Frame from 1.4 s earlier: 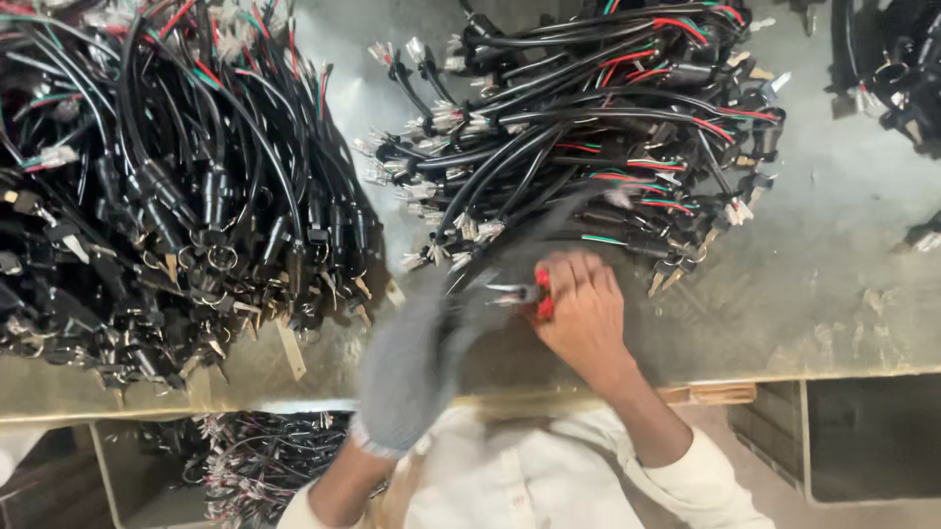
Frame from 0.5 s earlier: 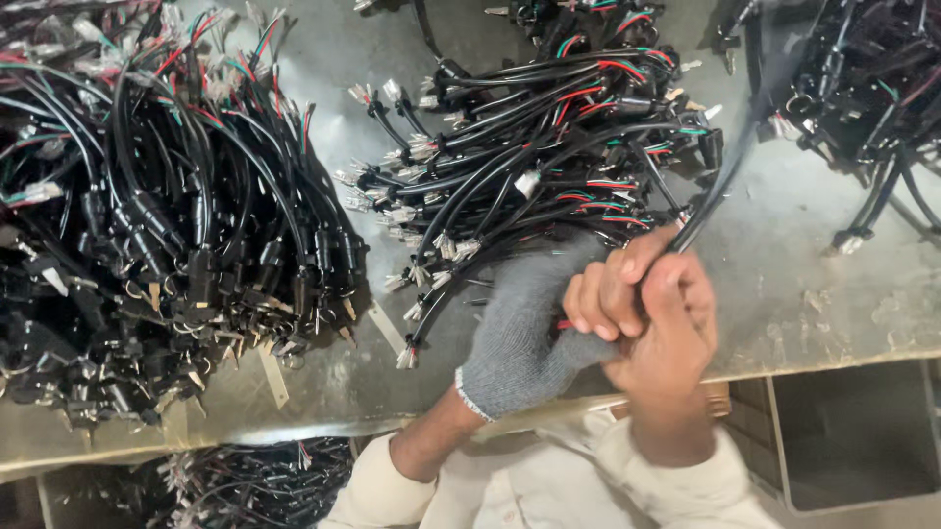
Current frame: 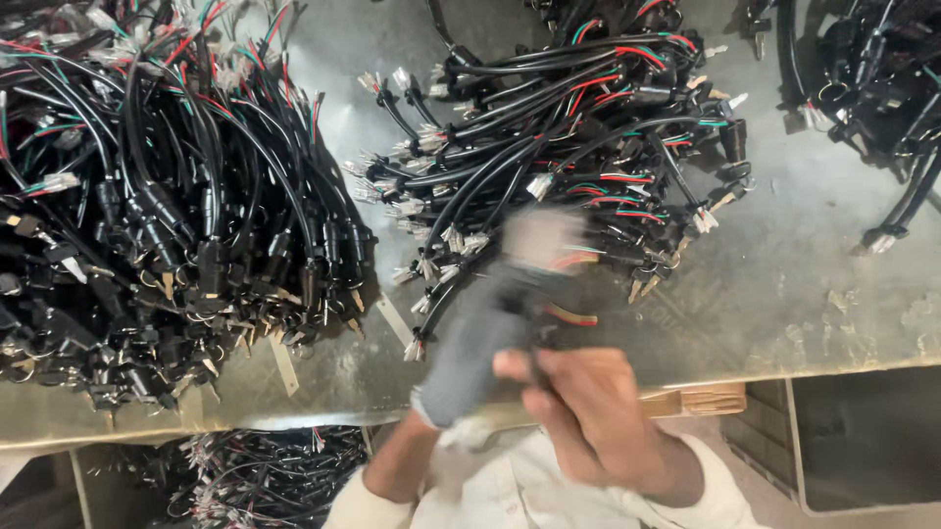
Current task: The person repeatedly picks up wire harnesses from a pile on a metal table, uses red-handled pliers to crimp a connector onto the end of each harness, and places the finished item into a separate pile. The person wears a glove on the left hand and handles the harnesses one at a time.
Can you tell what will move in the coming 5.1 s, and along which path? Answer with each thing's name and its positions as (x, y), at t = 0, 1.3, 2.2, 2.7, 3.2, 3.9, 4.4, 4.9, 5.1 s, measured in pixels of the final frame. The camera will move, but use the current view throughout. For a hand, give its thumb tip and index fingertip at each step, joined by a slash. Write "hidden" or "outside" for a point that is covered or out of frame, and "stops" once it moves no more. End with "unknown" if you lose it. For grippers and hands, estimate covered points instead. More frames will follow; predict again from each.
red-handled pliers: (562, 291) (562, 291) (562, 291) (562, 291) (562, 291) (528, 285) (563, 319) (542, 334) (536, 330)
black wire harness with key switch: (535, 360) (501, 205) (403, 339) (406, 302) (399, 391) (434, 205) (554, 250) (555, 250) (525, 232)
left hand: (486, 295)/(512, 273) (479, 304)/(500, 274) (519, 342)/(495, 306) (520, 351)/(517, 311) (517, 399)/(524, 374) (482, 322)/(488, 298) (494, 342)/(510, 308) (509, 388)/(497, 302) (519, 372)/(480, 300)
right hand: (524, 403)/(519, 372) (519, 315)/(512, 272) (549, 340)/(530, 298) (532, 344)/(511, 326) (539, 384)/(516, 366) (527, 318)/(542, 263) (552, 326)/(544, 285) (529, 345)/(533, 309) (520, 352)/(529, 316)

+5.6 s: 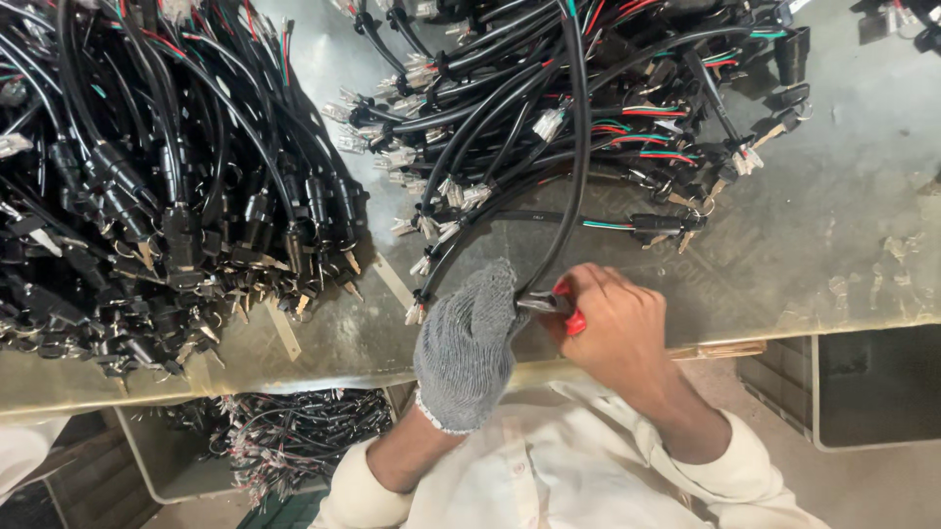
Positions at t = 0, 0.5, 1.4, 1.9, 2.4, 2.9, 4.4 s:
red-handled pliers: (562, 306) (549, 308) (540, 264) stops
black wire harness with key switch: (529, 216) (529, 216) (529, 216) (526, 224) (677, 237) (570, 270) (631, 399)
left hand: (495, 325)/(500, 273) (521, 347)/(506, 271) (237, 266)/(124, 238) (464, 264)/(459, 208) (425, 234)/(408, 199) (523, 368)/(544, 339) (587, 391)/(628, 367)
right hand: (551, 310)/(569, 293) (530, 317)/(547, 291) (577, 240)/(578, 214) (603, 261)/(614, 228) (819, 267)/(828, 265) (567, 362)/(528, 308) (723, 390)/(696, 400)

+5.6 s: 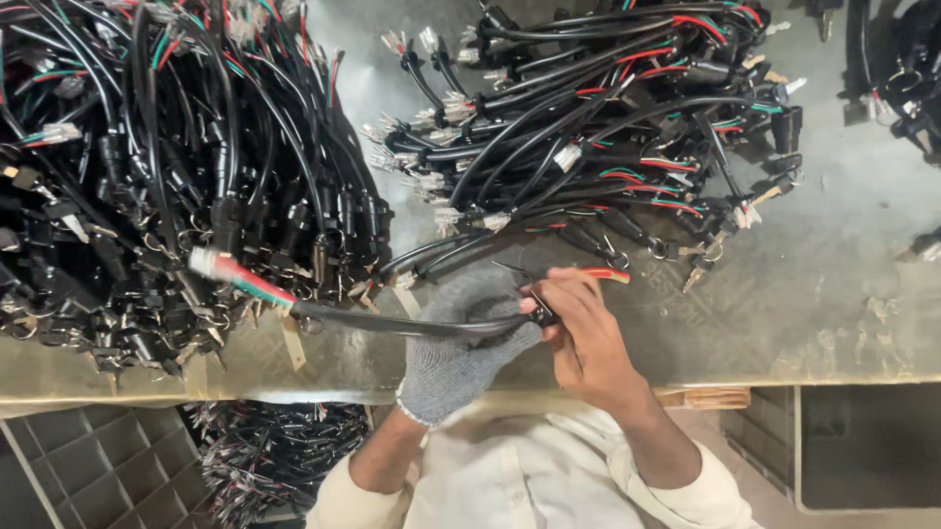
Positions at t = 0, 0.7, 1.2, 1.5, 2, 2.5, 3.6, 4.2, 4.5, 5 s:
red-handled pliers: (576, 278) (576, 278) (576, 278) (576, 278) (576, 278) (576, 278) (625, 305) (564, 333) (546, 333) (559, 336)
black wire harness with key switch: (400, 326) (418, 283) (430, 284) (435, 299) (433, 318) (468, 261) (554, 233) (568, 245) (521, 220) (571, 218)
left hand: (530, 335)/(504, 292) (525, 337)/(493, 279) (528, 339)/(515, 309) (547, 367)/(554, 318) (549, 373)/(549, 367) (526, 340)/(540, 288) (509, 340)/(533, 316) (518, 373)/(530, 295) (523, 368)/(493, 296) (486, 359)/(493, 300)
right hand: (562, 322)/(539, 290) (540, 329)/(530, 302) (538, 342)/(533, 328) (540, 349)/(537, 334) (550, 372)/(543, 344) (561, 324)/(568, 307) (588, 334)/(587, 289) (542, 340)/(550, 312) (529, 349)/(540, 319) (548, 347)/(561, 330)

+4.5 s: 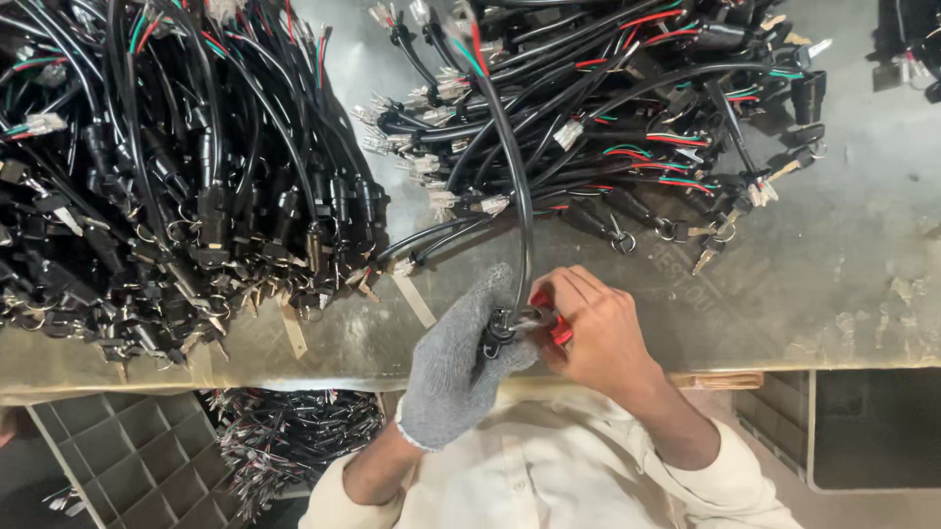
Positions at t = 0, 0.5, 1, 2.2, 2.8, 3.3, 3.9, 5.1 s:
red-handled pliers: (547, 319) (561, 321) (563, 331) (553, 296) stops
black wire harness with key switch: (522, 198) (576, 196) (597, 229) hidden hidden hidden hidden hidden
black wire harness with key switch: hidden hidden hidden outside (543, 374) (464, 258) (659, 319) (379, 305)
left hand: (527, 353)/(494, 279) (489, 343)/(494, 283) (527, 377)/(532, 296) (607, 327)/(586, 238) (521, 272)/(543, 248) (503, 280)/(523, 268) (564, 344)/(567, 324) (527, 327)/(512, 299)
right hand: (533, 332)/(544, 301) (553, 330)/(566, 312) (523, 331)/(544, 304) outside (511, 424)/(505, 376) (565, 316)/(570, 289) (909, 311)/(784, 281) (562, 321)/(541, 282)

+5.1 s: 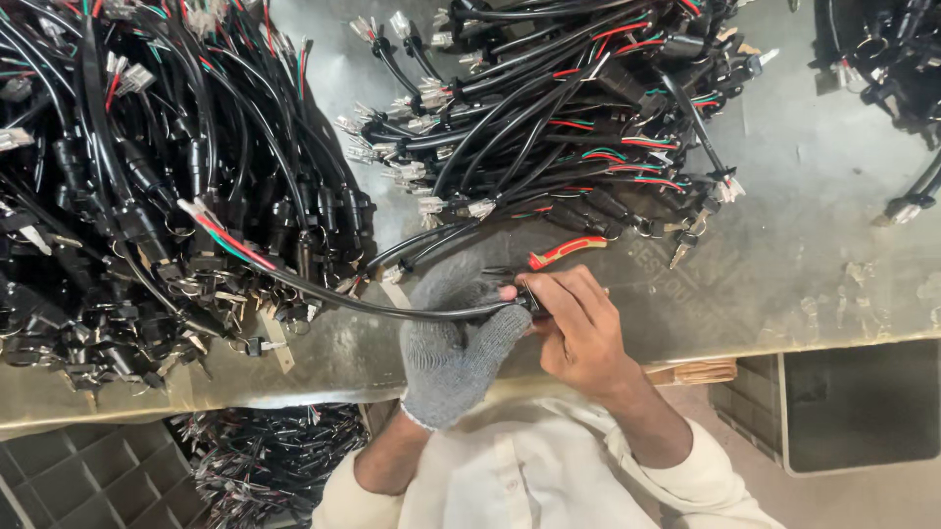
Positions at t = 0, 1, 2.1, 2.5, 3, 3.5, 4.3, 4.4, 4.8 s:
red-handled pliers: (547, 266) (547, 266) (618, 295) (556, 317) (546, 321) (554, 328) (540, 312) (531, 297) (554, 263)
black wire harness with key switch: (375, 309) (433, 347) (580, 209) (600, 244) (557, 202) (580, 211) (610, 243) (587, 220) (129, 95)
left hand: (524, 321)/(507, 296) (532, 393)/(539, 356) (512, 329)/(531, 296) (505, 340)/(502, 266) (529, 353)/(496, 286) (511, 339)/(505, 286) (517, 346)/(507, 277) (493, 329)/(479, 275) (207, 253)/(107, 230)
right hand: (554, 316)/(534, 277) (541, 386)/(509, 345) (558, 303)/(551, 277) (535, 319)/(550, 296) (526, 333)/(542, 305) (545, 329)/(560, 311) (519, 317)/(533, 302) (519, 306)/(535, 279) (638, 82)/(638, 39)

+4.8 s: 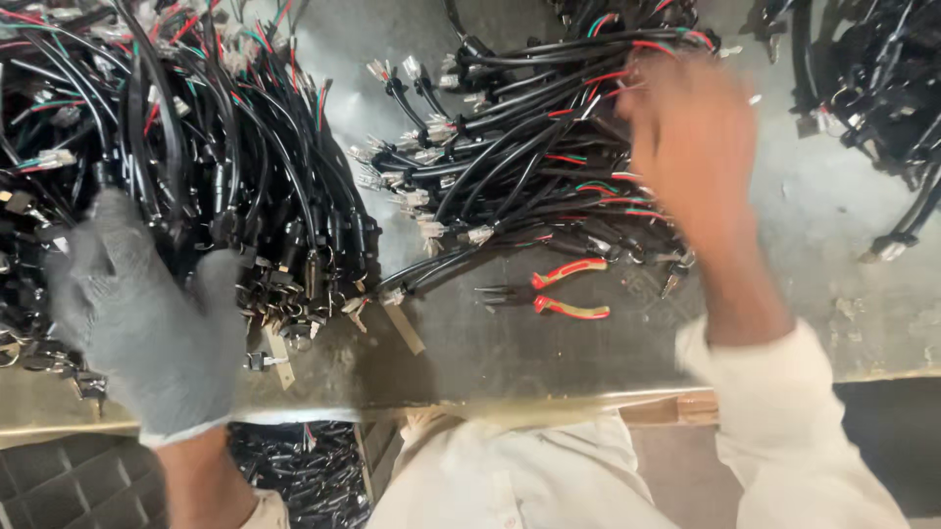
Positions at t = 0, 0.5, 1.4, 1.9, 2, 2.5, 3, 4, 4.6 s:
black wire harness with key switch: hidden (730, 80) (498, 326) (657, 420) (679, 440) (502, 238) (371, 309) (473, 252) (482, 226)
left hand: (223, 267)/(136, 242) (513, 339)/(489, 278) (420, 292)/(461, 293) (607, 424)/(618, 418) (625, 465)/(633, 445) (491, 341)/(519, 333) (513, 349)/(483, 315) (524, 367)/(534, 319) (524, 342)/(532, 316)
right hand: (626, 124)/(625, 86) (732, 6)/(725, 17) (520, 363)/(524, 345) (807, 382)/(720, 431) (925, 363)/(809, 442) (560, 326)/(532, 291) (534, 342)/(527, 305) (533, 356)/(523, 324) (542, 342)/(540, 313)

